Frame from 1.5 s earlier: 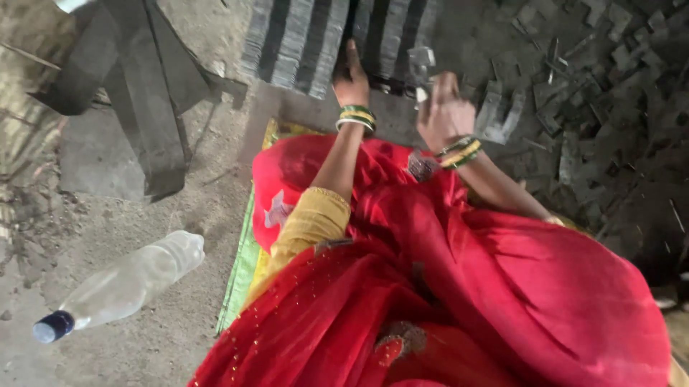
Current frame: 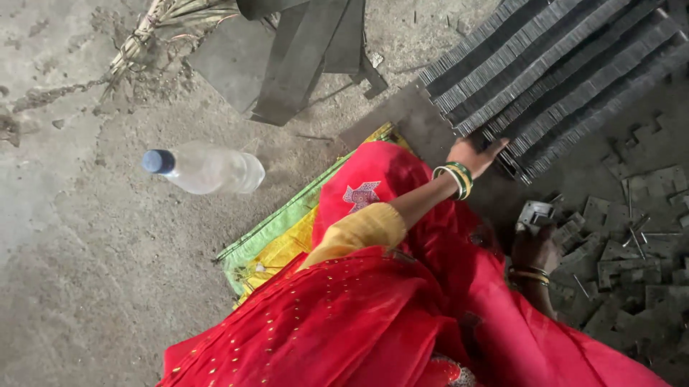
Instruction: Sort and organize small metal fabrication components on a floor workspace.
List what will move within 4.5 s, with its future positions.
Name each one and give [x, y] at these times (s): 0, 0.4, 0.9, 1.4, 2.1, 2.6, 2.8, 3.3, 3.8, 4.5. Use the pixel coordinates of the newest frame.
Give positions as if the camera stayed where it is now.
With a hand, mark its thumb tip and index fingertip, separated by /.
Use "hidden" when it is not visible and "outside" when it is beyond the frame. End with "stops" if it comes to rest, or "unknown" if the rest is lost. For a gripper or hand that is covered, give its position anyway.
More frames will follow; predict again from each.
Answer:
small bunch of notched metal plates: [535, 216] [526, 209] [525, 209] [525, 210] [525, 207] [522, 207] [524, 208] [531, 207] [535, 223] [536, 236]
wide metal strip with bent notched end: [267, 6] [267, 6] [267, 6] [267, 6] [267, 6] [267, 6] [267, 6] outside outside outside
narrow metal strip with bent ends: [309, 38] [309, 38] [301, 37] [308, 41] [307, 48] [308, 39] [311, 35] [363, 51] stops
left hand: [508, 143]/[486, 142] [331, 121]/[325, 127] [274, 114]/[272, 117] [282, 115]/[274, 119] [295, 134]/[274, 138] [295, 137]/[272, 104] [293, 135]/[270, 98] [264, 7]/[228, 16] outside [244, 17]/[250, 26]
right hand: [519, 228]/[546, 225] [511, 218]/[536, 212] [514, 220]/[535, 215] [513, 221]/[534, 215] [513, 221]/[536, 216] [511, 223]/[535, 217] [514, 225]/[536, 216] [521, 225]/[534, 216] [515, 237]/[529, 229] [525, 250]/[552, 246]

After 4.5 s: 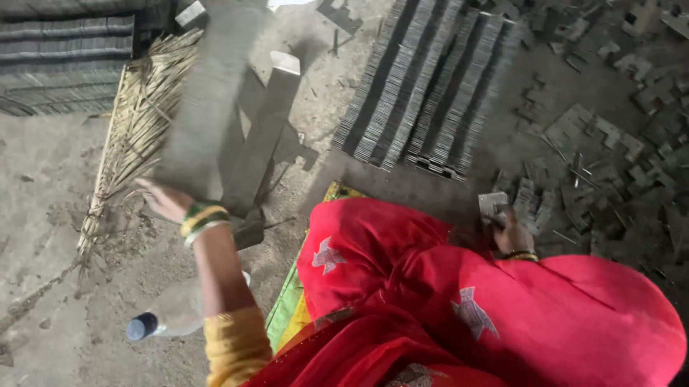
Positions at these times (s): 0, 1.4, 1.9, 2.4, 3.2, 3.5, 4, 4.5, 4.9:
small bunch of notched metal plates: [493, 206] [477, 84] [430, 20] hidden hidden hidden hidden hidden hidden
wide metal strip with bent notched end: [212, 95] [410, 70] [402, 55] [405, 52] [472, 77] stops
long thin metal rod: hidden hidden hidden hidden hidden outside outside outside [683, 346]
left hand: [137, 177]/[150, 178] [393, 157]/[346, 129] [391, 155]/[347, 131] [395, 157]/[347, 133] [496, 241]/[498, 213] [497, 231]/[498, 216] [496, 230]/[495, 220] [477, 237]/[478, 221] [489, 251]/[509, 228]
right hand: [492, 223]/[510, 207] [484, 113]/[496, 91] [427, 34]/[428, 13] unknown

